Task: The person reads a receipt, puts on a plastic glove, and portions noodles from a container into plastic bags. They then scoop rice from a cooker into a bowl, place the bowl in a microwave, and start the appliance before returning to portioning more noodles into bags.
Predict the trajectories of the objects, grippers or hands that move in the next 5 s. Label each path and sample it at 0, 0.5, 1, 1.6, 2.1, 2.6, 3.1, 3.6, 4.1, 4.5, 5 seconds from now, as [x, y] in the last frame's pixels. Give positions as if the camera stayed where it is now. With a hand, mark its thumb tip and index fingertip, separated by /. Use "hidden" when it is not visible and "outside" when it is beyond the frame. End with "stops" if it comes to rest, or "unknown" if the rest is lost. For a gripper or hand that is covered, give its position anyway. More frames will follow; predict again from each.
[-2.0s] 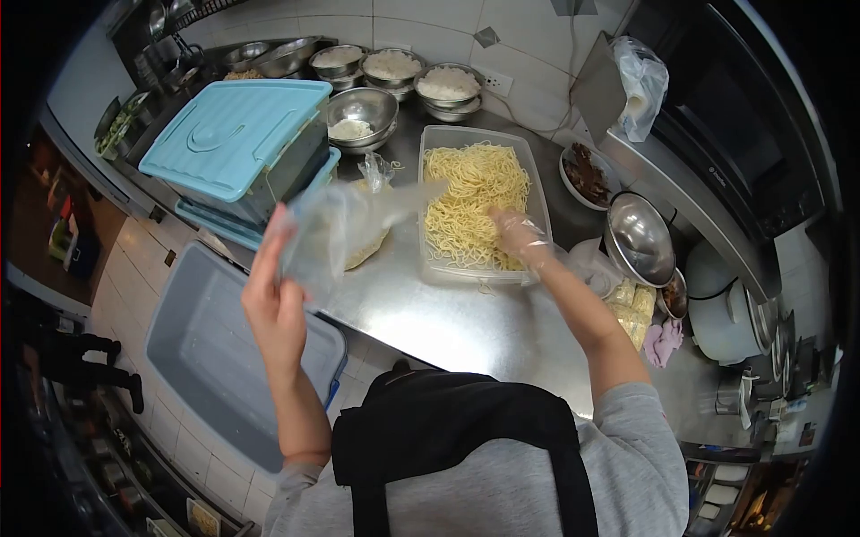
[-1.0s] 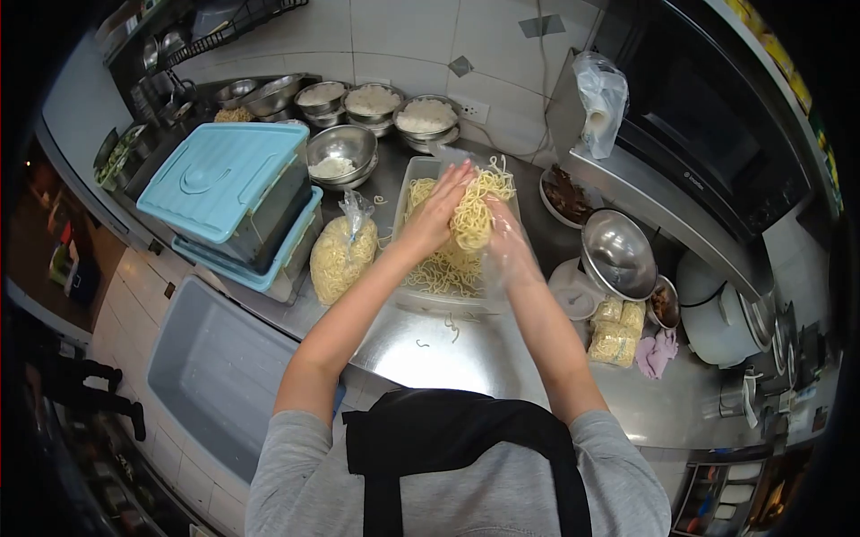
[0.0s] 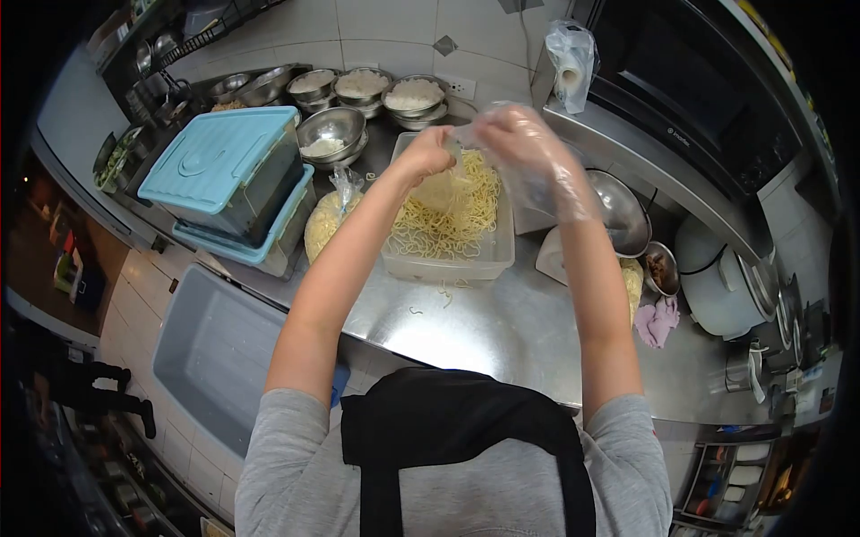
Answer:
small clear plastic bag: [443, 181] [424, 168] [411, 106] [415, 149] [424, 164] [413, 162] [422, 171] [375, 155] [339, 204] [320, 297] [297, 294]
handful of yellow noodles: [443, 191] [434, 172] [415, 116] [415, 157] [425, 175] [410, 173] [421, 182] [371, 167] [340, 209] [318, 300] [295, 298]
left hand: [453, 163]/[465, 134] [434, 129]/[430, 97] [429, 48]/[414, 21] [430, 105]/[430, 71] [429, 125]/[434, 94] [413, 117]/[421, 88] [412, 131]/[426, 103] [368, 125]/[381, 83] [306, 216]/[324, 142] [301, 313]/[305, 248] [284, 318]/[286, 260]
right hand: [481, 128]/[482, 132] [465, 179]/[460, 176] [411, 206]/[413, 191] [464, 121]/[455, 111] [468, 102]/[462, 88] [449, 169]/[446, 160] [448, 81]/[439, 75] [457, 289]/[464, 281] [436, 288]/[435, 287] [450, 188]/[451, 188] [359, 173]/[355, 174]

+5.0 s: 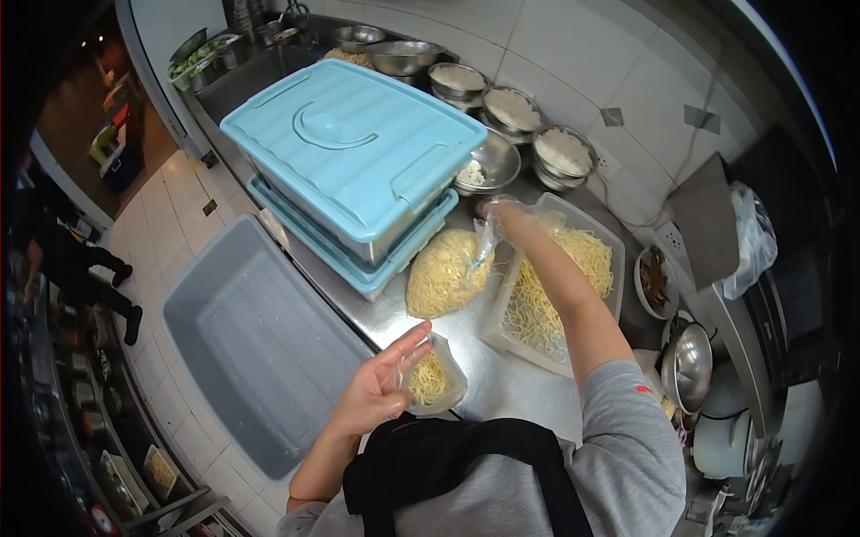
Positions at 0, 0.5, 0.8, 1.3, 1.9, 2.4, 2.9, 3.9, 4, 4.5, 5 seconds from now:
small clear plastic bag: [431, 377] [425, 374] [424, 375] [431, 387] [478, 402] [481, 387] [478, 382] [476, 386] [475, 386] [478, 384] [481, 383]
clear rectangular noodle container: [556, 285] [556, 285] [556, 289] [572, 295] [582, 304] [568, 311] stops
handful of yellow noodles: [427, 380] [421, 376] [420, 378] [426, 389] [475, 404] [478, 389] [476, 387] [474, 387] [471, 388] [474, 386] [478, 384]
left hand: [406, 397]/[425, 327] [399, 397]/[416, 327] [400, 397]/[413, 326] [405, 406]/[419, 336] [450, 413]/[476, 341] [449, 404]/[458, 336] [441, 393]/[447, 324] [436, 399]/[447, 332] [434, 400]/[447, 331] [437, 397]/[451, 326] [447, 397]/[461, 329]
right hand: [491, 216]/[485, 215] [557, 238]/[557, 233] [496, 256]/[500, 250] [565, 241]/[571, 236] [510, 282]/[510, 286] [570, 262]/[577, 236] [657, 242]/[650, 213] [591, 246]/[595, 231] [616, 237]/[621, 222] [650, 223]/[654, 209] [551, 277]/[551, 265]

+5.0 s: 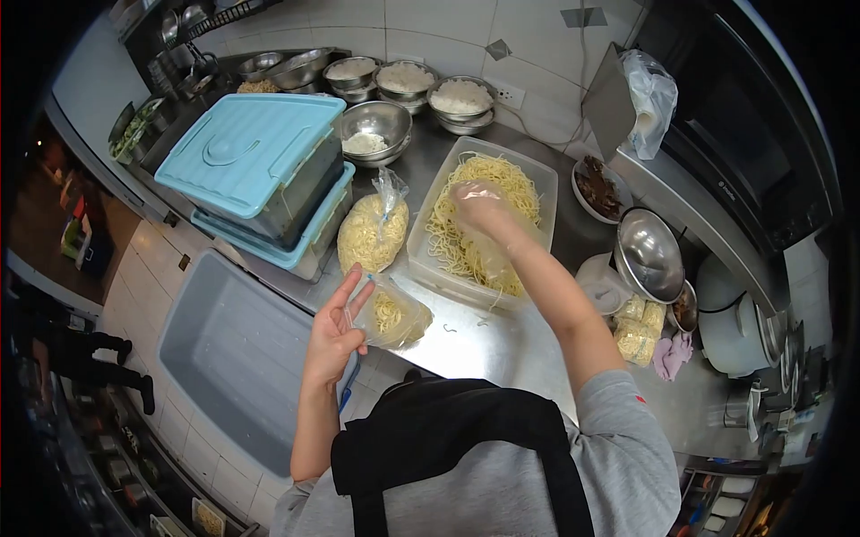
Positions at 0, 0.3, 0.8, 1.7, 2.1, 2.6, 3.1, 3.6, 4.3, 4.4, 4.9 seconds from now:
small clear plastic bag: [392, 313] [389, 322] [391, 324] [396, 328] [401, 331] [408, 337] [410, 335] stops
handful of yellow noodles: [390, 314] [385, 322] [388, 325] [395, 329] [399, 333] [405, 338] [406, 339] [406, 338] stops
handful of yellow noodles: hidden hidden hidden hidden hidden hidden hidden hidden [505, 168] [523, 151] [554, 92]
right hand: [463, 208]/[461, 197] [487, 175]/[487, 158] [484, 217]/[474, 201] [515, 176]/[512, 167] [504, 192]/[511, 168] [487, 179]/[499, 153] [514, 161]/[515, 154] [479, 216]/[466, 208] [514, 127]/[526, 130] [539, 99]/[531, 107] [576, 2]/[573, 17]

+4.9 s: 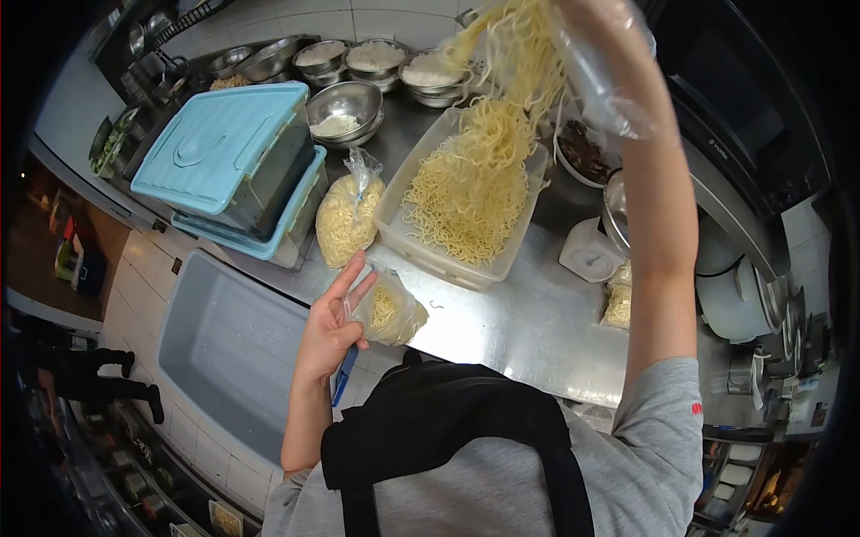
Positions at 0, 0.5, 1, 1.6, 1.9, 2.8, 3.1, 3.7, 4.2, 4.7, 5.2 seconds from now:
small clear plastic bag: [390, 309] [389, 309] [386, 312] [392, 294] [390, 294] [399, 293] [396, 293] [390, 293] [396, 284] [403, 276] [402, 277]
handful of yellow noodles: [386, 313] [385, 313] [384, 313] [389, 291] [387, 293] [394, 290] [391, 290] [385, 290] [393, 283] [406, 294] [406, 295]
handful of yellow noodles: [515, 47] [512, 53] [480, 95] [486, 96] [481, 154] [504, 103] [491, 98] [476, 146] [484, 139] [546, 7] [437, 52]
left hand: [360, 327]/[361, 255] [360, 328]/[364, 255] [360, 326]/[366, 253] [366, 301]/[375, 233] [366, 305]/[372, 237] [380, 293]/[391, 236] unknown
right hand: outside outside [490, 67]/[500, 80] [493, 54]/[497, 56] [484, 133]/[489, 127] [505, 36]/[503, 46] [501, 35]/[501, 33] [461, 127]/[460, 118] [480, 145]/[475, 121] outside [440, 13]/outside

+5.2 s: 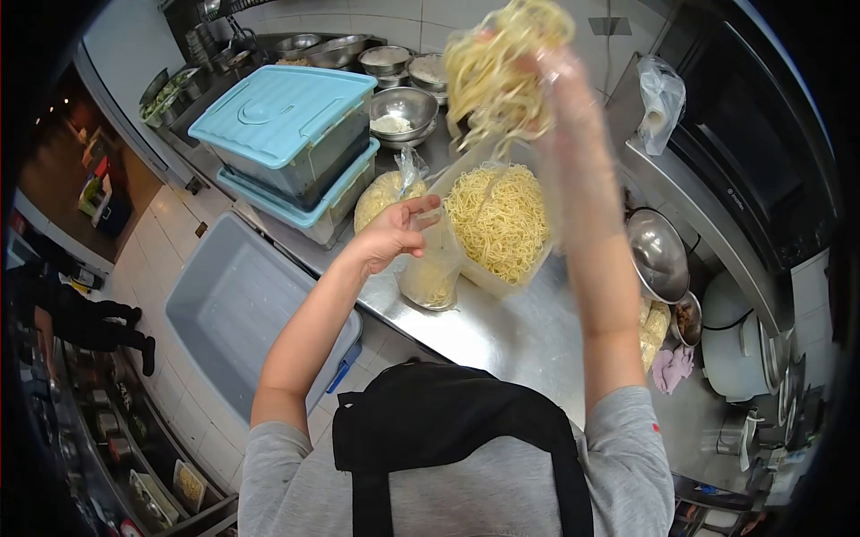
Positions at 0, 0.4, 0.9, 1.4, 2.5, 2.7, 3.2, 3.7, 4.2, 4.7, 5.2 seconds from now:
small clear plastic bag: [431, 266] [417, 274] [459, 281] [571, 368] [659, 503] [656, 522] outside outside outside outside outside
handful of yellow noodles: [504, 70] [413, 209] hidden hidden [646, 487] [646, 508] outside [633, 532] [668, 535] outside outside
left hand: [423, 242]/[437, 197] [410, 234]/[418, 208] [418, 268]/[446, 219] [518, 332]/[554, 268] [651, 487]/[686, 458] [649, 505]/[684, 482] [611, 536]/[641, 526] [635, 525]/[664, 511] [668, 529]/[688, 518] outside outside/[704, 532]
right hand: [512, 39]/[504, 21] [414, 222]/[427, 193] [417, 276]/[421, 265] [516, 335]/[522, 323] [624, 491]/[650, 486] [629, 516]/[642, 511] outside outside outside outside outside

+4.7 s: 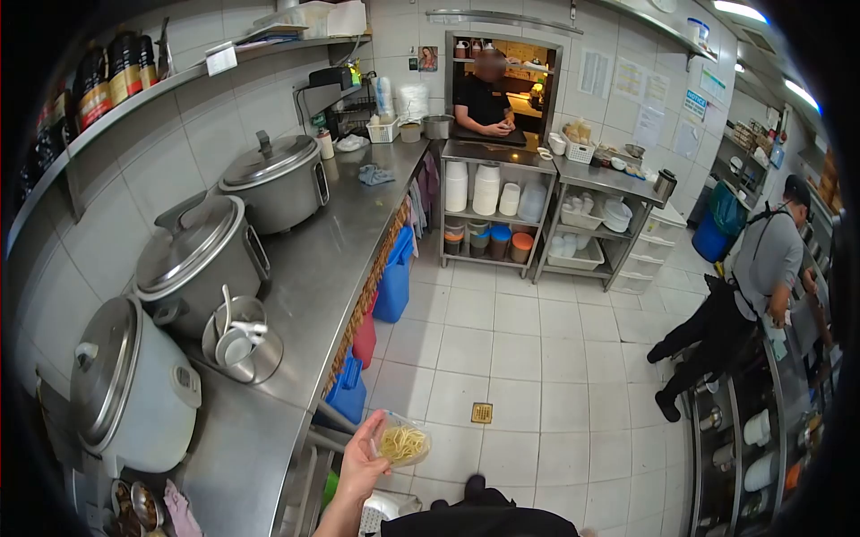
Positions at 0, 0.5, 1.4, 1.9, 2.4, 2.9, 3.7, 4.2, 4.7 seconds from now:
small clear plastic bag: [400, 440] [437, 314] [433, 307] [454, 295] [349, 442] hidden outside outside outside
handful of yellow noodles: [402, 442] [429, 342] [431, 339] [446, 329] [366, 434] outside hidden hidden hidden
left hand: [389, 459]/[381, 409] [425, 357]/[408, 326] [432, 349]/[410, 324] [441, 340]/[421, 313] [378, 449]/[334, 426] outside outside [367, 536]/[344, 521] [383, 533]/[376, 528]
right hand: [569, 529]/[572, 528] [591, 402]/[592, 401] [555, 370]/[556, 368] [567, 402]/[569, 404] [519, 379]/[523, 379] [395, 465]/[396, 463] [520, 466]/[522, 464] [381, 515]/[381, 510] outside/[380, 534]

